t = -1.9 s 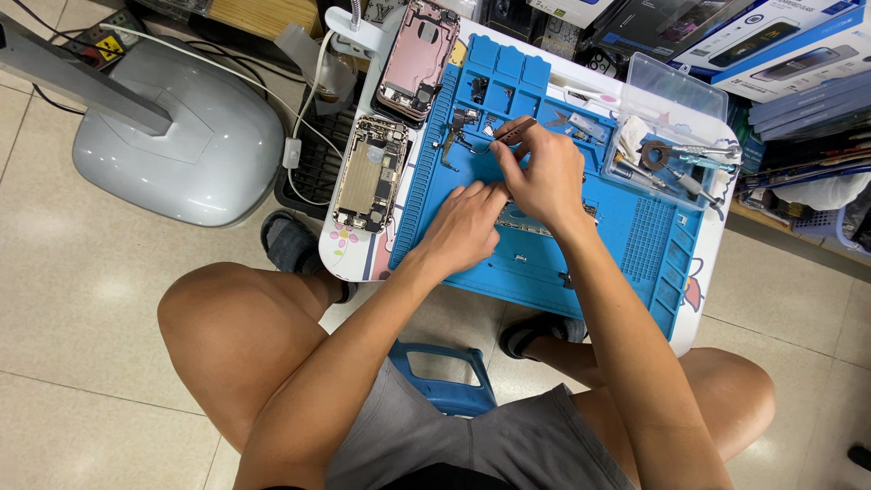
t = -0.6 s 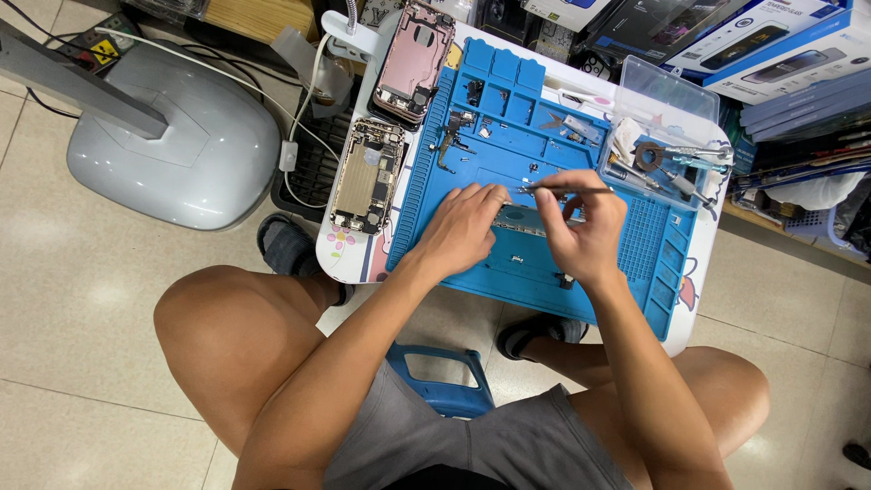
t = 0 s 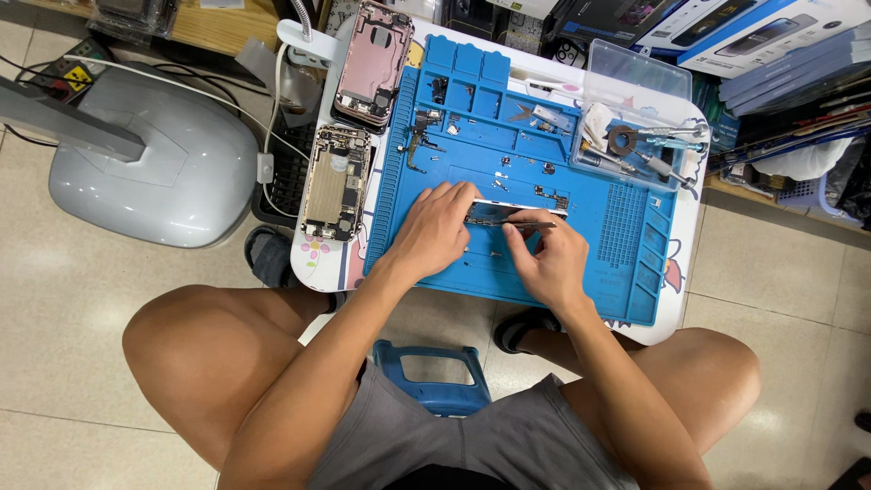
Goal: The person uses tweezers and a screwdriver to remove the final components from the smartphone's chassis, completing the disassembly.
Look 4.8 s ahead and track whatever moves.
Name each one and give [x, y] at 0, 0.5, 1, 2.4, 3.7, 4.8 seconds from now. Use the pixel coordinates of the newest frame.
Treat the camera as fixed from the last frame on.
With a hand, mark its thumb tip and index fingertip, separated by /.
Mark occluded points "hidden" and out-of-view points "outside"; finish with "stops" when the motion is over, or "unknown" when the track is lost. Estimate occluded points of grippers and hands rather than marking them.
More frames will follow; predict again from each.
curved metal tweezers: [520, 223] [521, 223] [522, 223] [487, 140] [532, 232] [514, 224]
right hand: [510, 224]/[511, 220] [510, 223]/[511, 220] [510, 224]/[509, 222] [468, 146]/[468, 144] [514, 234]/[514, 228] [499, 225]/[499, 219]

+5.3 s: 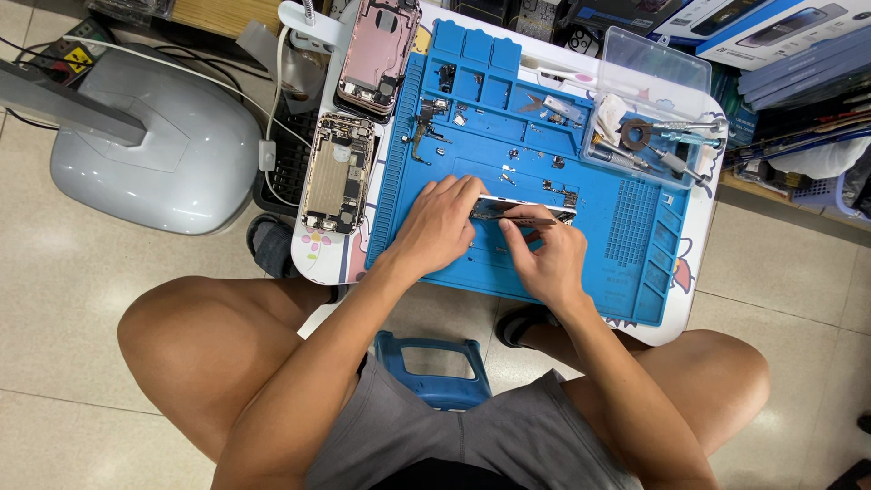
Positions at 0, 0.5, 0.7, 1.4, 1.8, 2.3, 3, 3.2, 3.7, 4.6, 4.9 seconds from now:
silver smartphone chassis: [517, 210] [517, 210] [517, 210] [517, 210] [517, 210] [517, 209] [517, 210] [516, 211] [499, 209] [497, 212] [522, 212]
curved metal tweezers: [521, 220] [517, 222] [516, 224] [514, 225] [513, 227] [513, 226] [510, 229] [513, 231] [521, 154] [489, 130] [622, 216]
left hand: [458, 217]/[478, 204] [457, 215]/[475, 209] [458, 216]/[475, 210] [458, 215]/[477, 209] [458, 215]/[476, 209] [458, 215]/[476, 207] [458, 215]/[476, 209] [458, 216]/[476, 209] [460, 215]/[480, 201] [471, 213]/[478, 203] [482, 206]/[480, 201]
right hand: [507, 220]/[507, 216] [504, 221]/[507, 216] [500, 219]/[504, 217] [500, 220]/[501, 221] [498, 220]/[499, 221] [498, 220]/[499, 222] [496, 223]/[496, 223] [496, 223]/[499, 223] [498, 152]/[498, 154] [469, 134]/[476, 132] [590, 206]/[597, 201]

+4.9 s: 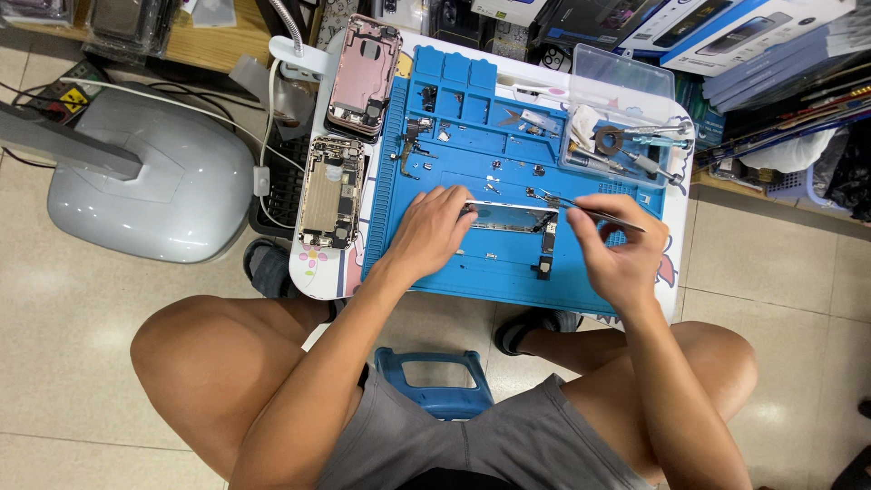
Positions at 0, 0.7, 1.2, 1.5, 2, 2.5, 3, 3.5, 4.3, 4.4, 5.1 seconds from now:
silver smartphone chassis: [508, 218] [502, 218] [505, 225] [501, 224] [498, 223] [502, 221] [518, 239] [531, 221] [510, 216] [511, 217] [517, 221]
curved metal tweezers: [599, 215] [659, 249] [637, 245] [632, 241] [633, 241] [626, 231] [589, 259] [571, 254] [621, 239] [620, 239] [622, 251]
left hand: [469, 214]/[467, 210] [469, 216]/[481, 190] [471, 217]/[484, 197] [469, 200]/[483, 194] [468, 198]/[474, 199] [472, 193]/[478, 193] [514, 195]/[523, 184] [540, 247]/[527, 211] [482, 218]/[491, 218] [486, 217]/[491, 220] [494, 217]/[498, 221]
right hand: [569, 208]/[575, 202] [662, 239]/[653, 230] [632, 240]/[629, 229] [627, 237]/[625, 228] [630, 235]/[626, 227] [630, 243]/[624, 234] [558, 251]/[559, 231] [554, 242]/[543, 255] [622, 239]/[625, 237] [621, 240]/[622, 238] [660, 172]/[658, 169]

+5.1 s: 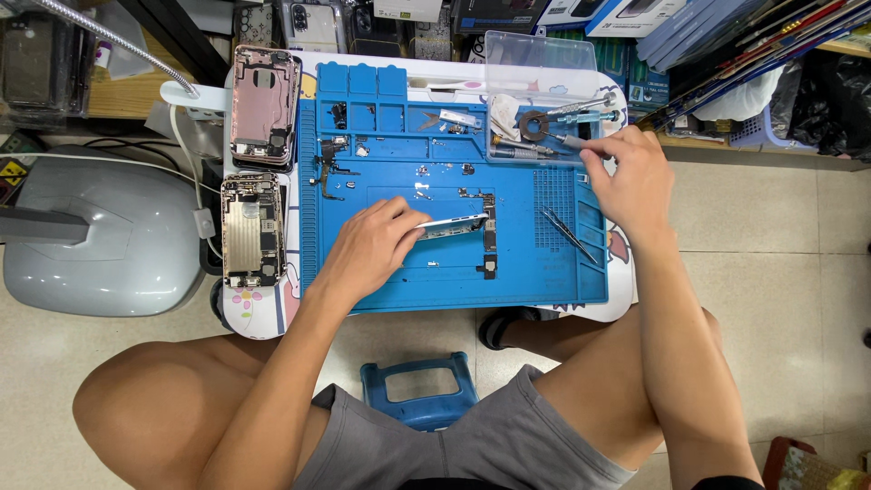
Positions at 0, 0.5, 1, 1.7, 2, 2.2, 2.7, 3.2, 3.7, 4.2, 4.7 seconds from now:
silver smartphone chassis: [445, 227] [440, 222] [438, 226] [438, 226] [439, 226] [438, 225] [414, 230] [409, 231] stops
light blue precision screwdriver: [585, 117] [585, 117] [578, 120] [586, 114] [603, 109] [560, 163] [420, 214] [415, 219] [410, 220] [385, 209] [391, 211]
left hand: [420, 228]/[426, 230] [401, 240]/[420, 227] [399, 240]/[416, 228] [392, 243]/[416, 227] [398, 240]/[416, 226] [401, 239]/[414, 225] [401, 240]/[412, 225] [401, 238]/[411, 222] stops
right hand: [586, 151]/[584, 148] [596, 135]/[600, 125] [609, 116]/[610, 117] [621, 109]/[621, 99] [643, 89]/[639, 88] [613, 133]/[600, 136] [418, 213]/[429, 213] [410, 216]/[421, 215] [411, 216]/[417, 215] [402, 206]/[395, 196] [411, 210]/[403, 203]

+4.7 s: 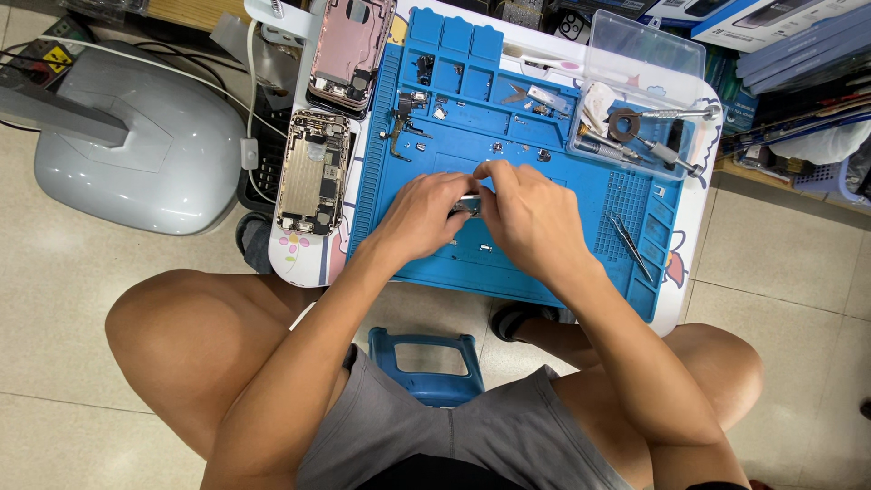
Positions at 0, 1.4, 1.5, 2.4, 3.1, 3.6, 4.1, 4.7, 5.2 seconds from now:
light blue precision screwdriver: [485, 185] hidden hidden hidden hidden [502, 204] [499, 207] hidden hidden
right hand: [491, 187]/[485, 178] [486, 190]/[487, 185] [486, 190]/[486, 188] [488, 196]/[490, 193] [489, 203]/[493, 200] [495, 203]/[497, 198] [490, 203]/[492, 200] [492, 198]/[492, 196] [487, 195]/[487, 189]

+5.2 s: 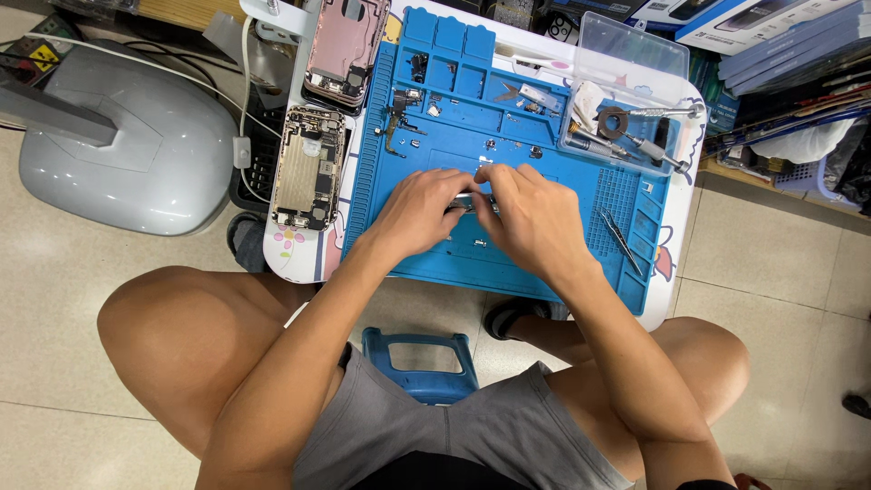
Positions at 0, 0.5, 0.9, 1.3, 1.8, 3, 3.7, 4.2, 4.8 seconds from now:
left hand: [459, 208]/[480, 181] [457, 208]/[478, 178] [456, 208]/[478, 177] [456, 209]/[478, 177] [457, 209]/[477, 180] [459, 206]/[468, 192] [457, 207]/[476, 174] [460, 206]/[463, 188] [461, 208]/[475, 179]
right hand: [481, 190]/[482, 183] [486, 196]/[483, 187] [483, 196]/[483, 187] [484, 198]/[482, 187] [485, 198]/[482, 188] [479, 196]/[472, 184] [478, 179]/[482, 177] [476, 175]/[469, 163] [478, 167]/[479, 166]

